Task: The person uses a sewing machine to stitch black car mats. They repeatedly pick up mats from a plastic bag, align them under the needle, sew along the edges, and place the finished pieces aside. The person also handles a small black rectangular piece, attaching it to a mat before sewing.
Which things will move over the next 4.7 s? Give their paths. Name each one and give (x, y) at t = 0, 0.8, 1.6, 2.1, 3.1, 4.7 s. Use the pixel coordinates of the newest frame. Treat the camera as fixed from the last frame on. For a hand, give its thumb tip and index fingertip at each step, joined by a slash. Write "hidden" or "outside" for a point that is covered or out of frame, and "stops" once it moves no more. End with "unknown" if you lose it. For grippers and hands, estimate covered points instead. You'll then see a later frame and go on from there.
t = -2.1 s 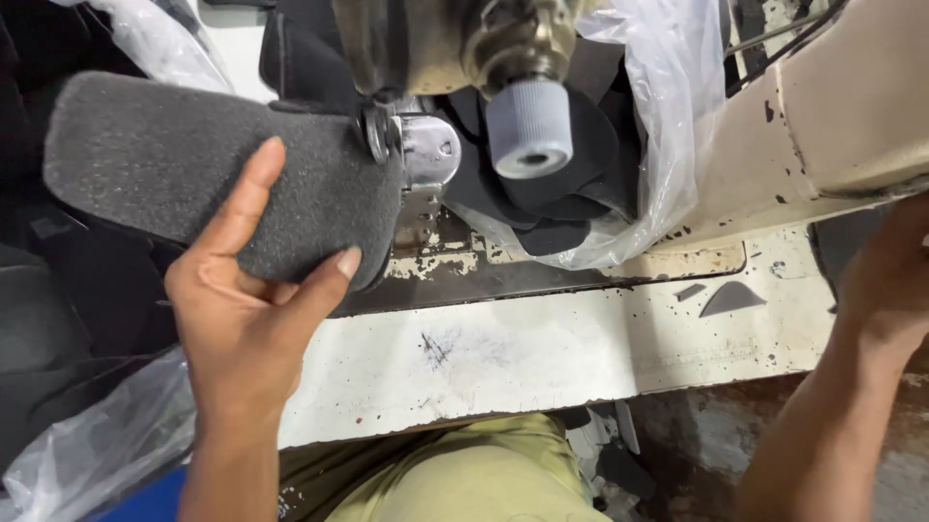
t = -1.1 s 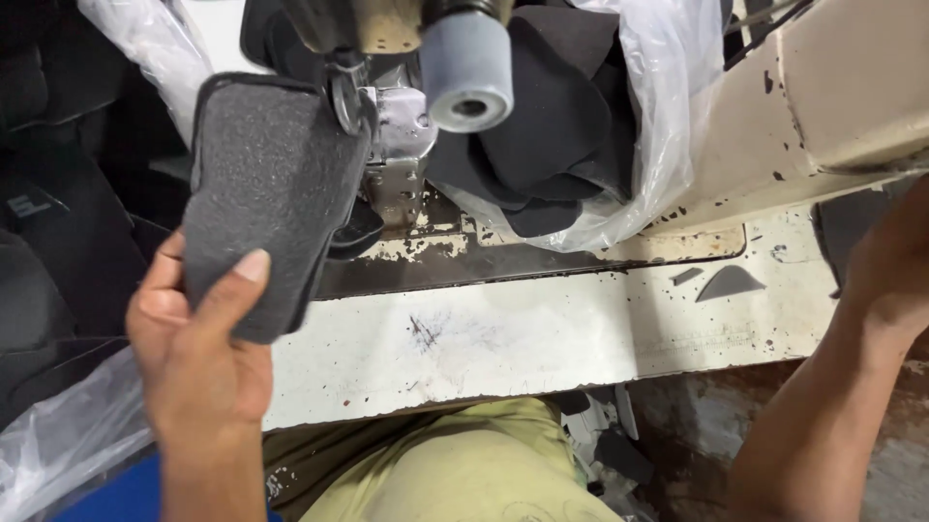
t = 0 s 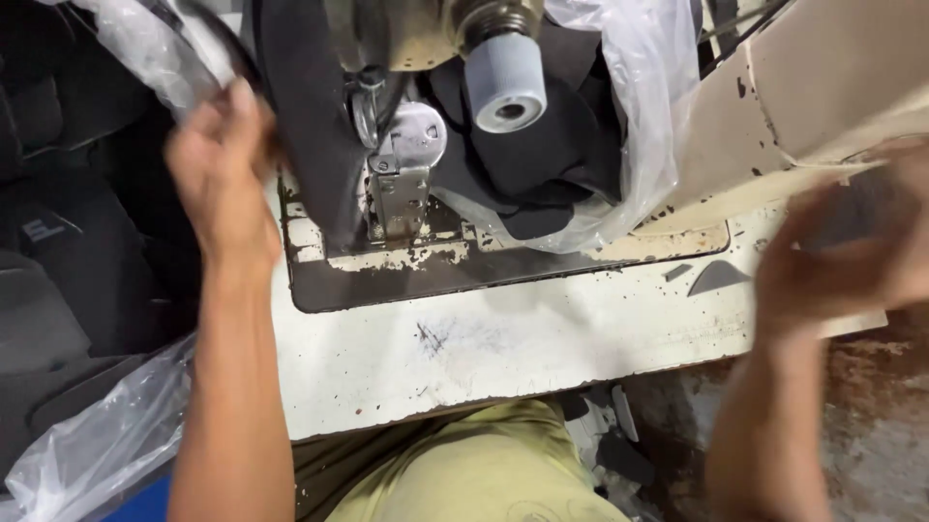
grey foam pad with black backing: (312, 123) (228, 53) stops
grey foam pad: hidden (560, 75) (493, 265) (395, 327) (394, 373) (285, 82)
black fabric piece with logo: hidden (27, 193) (395, 336) (348, 306) (365, 290) hidden
left hand: (240, 89)/(255, 86) (148, 209)/(30, 199) (383, 384)/(375, 357) (360, 348)/(369, 319) (406, 421)/(413, 350) (259, 153)/(298, 63)
right hand: (813, 176)/(820, 164) (593, 95)/(608, 57) (507, 323)/(508, 287) (422, 363)/(413, 326) (459, 335)/(452, 315) unknown

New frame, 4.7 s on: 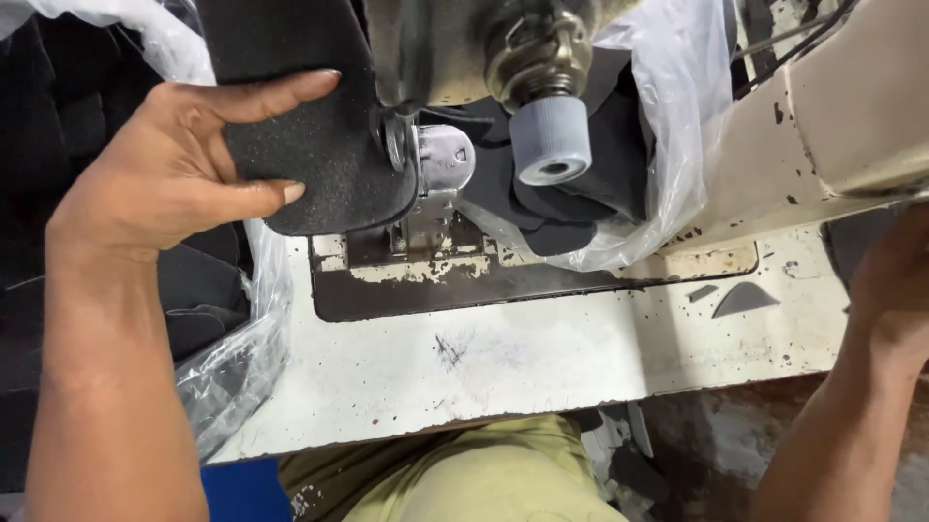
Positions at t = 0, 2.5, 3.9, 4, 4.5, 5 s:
grey foam pad: (305, 123) (369, 186) (279, 248) stops
grey foam pad: hidden hidden (516, 322) (505, 329) (439, 384) (471, 401)
black fabric piece with logo: hidden hidden hidden outside outside (407, 339)
left hand: (279, 186)/(318, 99) (315, 231)/(313, 205) (313, 380)/(284, 359) (132, 367)/(80, 359) (103, 413)/(110, 409) (404, 417)/(391, 388)

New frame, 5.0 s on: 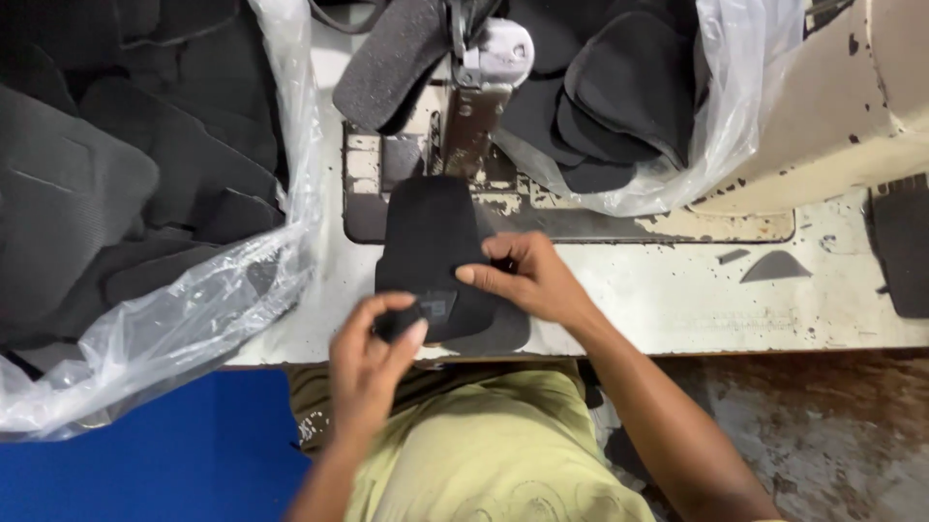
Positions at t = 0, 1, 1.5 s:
grey foam pad: (491, 322) (458, 250) (428, 278)
black fabric piece with logo: (431, 258) (429, 217) (448, 229)
left hand: (420, 337)/(409, 309) (440, 300)/(433, 252) (443, 341)/(453, 277)
right hand: (465, 274)/(468, 279) (461, 295)/(468, 249) (490, 291)/(486, 271)

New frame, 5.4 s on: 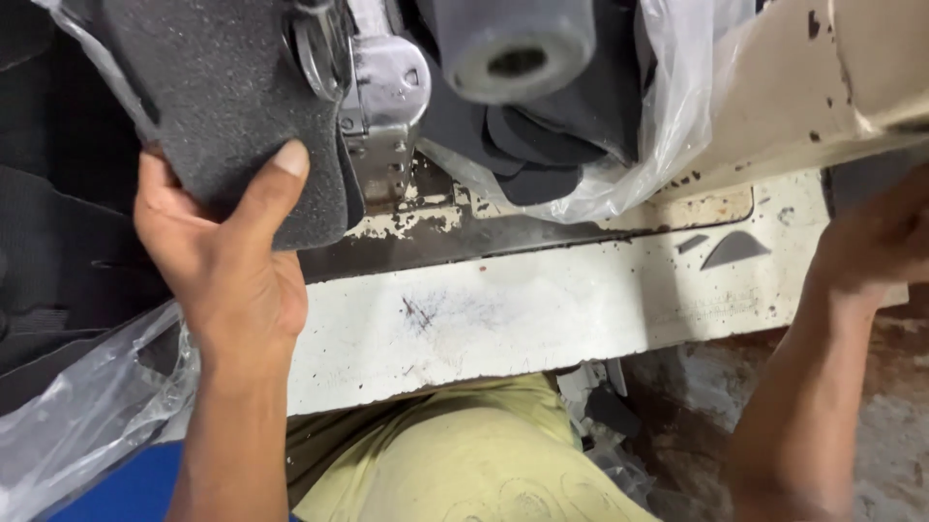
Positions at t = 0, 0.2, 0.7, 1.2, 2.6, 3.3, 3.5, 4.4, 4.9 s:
grey foam pad: (247, 116) (253, 84) (261, 72) stops
grey foam pad: (581, 94) (581, 94) (582, 21) (553, 259) (433, 327) (484, 220) (516, 248) (386, 293) (396, 345)
black fabric piece with logo: hidden hidden hidden hidden hidden (409, 267) (400, 273) (351, 266) (424, 242)
left hand: (287, 157)/(216, 102) (190, 103)/(224, 71) (254, 142)/(231, 118) (532, 203)/(528, 150) outside (422, 344)/(398, 286) (400, 329)/(389, 296) (398, 339)/(363, 263) (403, 389)/(424, 315)
right hand: (925, 170)/(893, 193) (887, 159)/(887, 169) (590, 93)/(589, 81) (601, 183)/(609, 173) (477, 317)/(461, 304) (475, 249)/(475, 247) (516, 256)/(526, 236) (400, 322)/(391, 265) (414, 286)/(436, 247)

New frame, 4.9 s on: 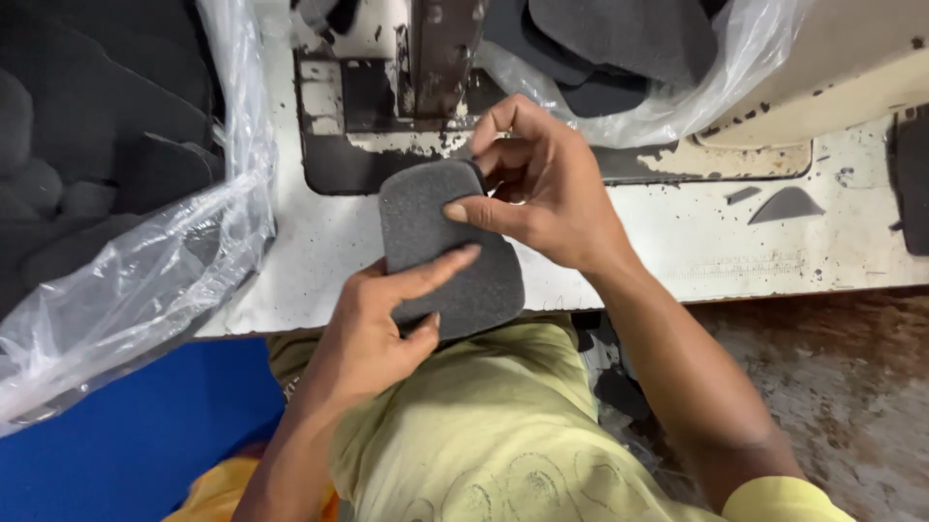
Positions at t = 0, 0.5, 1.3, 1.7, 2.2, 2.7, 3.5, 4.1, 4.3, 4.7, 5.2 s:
grey foam pad: (450, 249) (377, 84) outside outside outside outside outside outside outside outside outside
black fabric piece with logo: (473, 170) outside hidden hidden hidden hidden hidden hidden hidden hidden hidden
grey foam pad: (627, 32) (627, 32) (627, 32) (627, 32) (627, 32) (627, 32) (627, 32) (627, 32) (627, 32) outside (638, 144)
left hand: (433, 322)/(465, 245) (433, 208)/(407, 88) outside outside (378, 56)/outside outside (359, 100)/(275, 8) (344, 55)/outside outside (324, 54)/outside (181, 175)/(156, 132)
right hand: (461, 211)/(486, 173) (478, 82)/(480, 58) outside outside outside outside outside outside (731, 109)/(752, 74) (702, 76)/(688, 43) (691, 159)/(705, 126)

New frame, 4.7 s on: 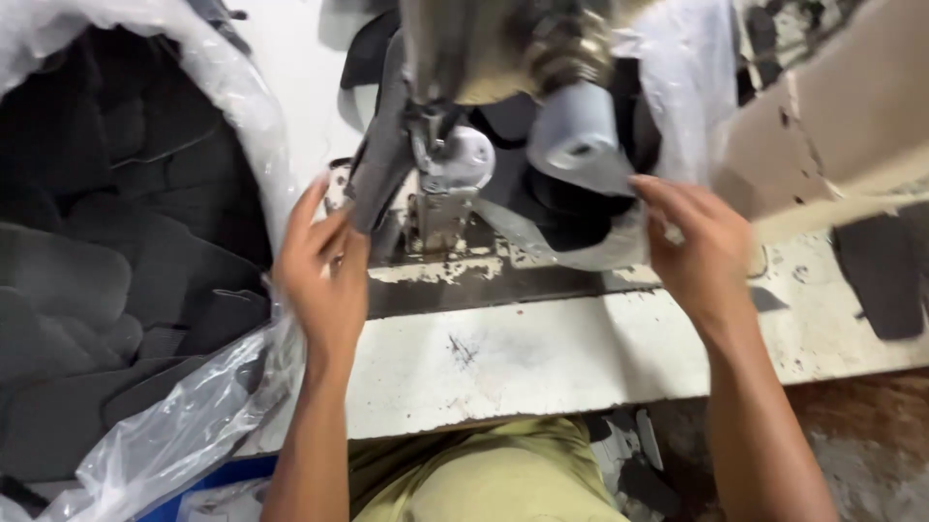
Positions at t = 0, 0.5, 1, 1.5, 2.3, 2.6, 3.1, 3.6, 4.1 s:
grey foam pad: (377, 152) (369, 172) stops
grey foam pad: (588, 157) (585, 298) (514, 390) (545, 385) (539, 420) (549, 378) (483, 334) (490, 353) (502, 399)
black fabric piece with logo: (225, 326) (219, 321) (434, 350) (471, 344) (508, 335) (468, 339) (434, 302) (444, 330) hidden
left hand: (349, 222)/(332, 179) (234, 324)/(217, 292) (475, 403)/(475, 388) (438, 376)/(399, 333) (474, 385)/(424, 334) (456, 376)/(450, 320) (425, 331)/(449, 324) (471, 381)/(425, 306) (472, 429)/(492, 365)
right hand: (653, 208)/(635, 187) (654, 278)/(658, 256) (485, 338)/(481, 324) (513, 331)/(522, 336) (510, 328)/(501, 311) (512, 320)/(517, 298) (479, 359)/(465, 294) (488, 343)/(493, 262) (482, 352)/(496, 323)

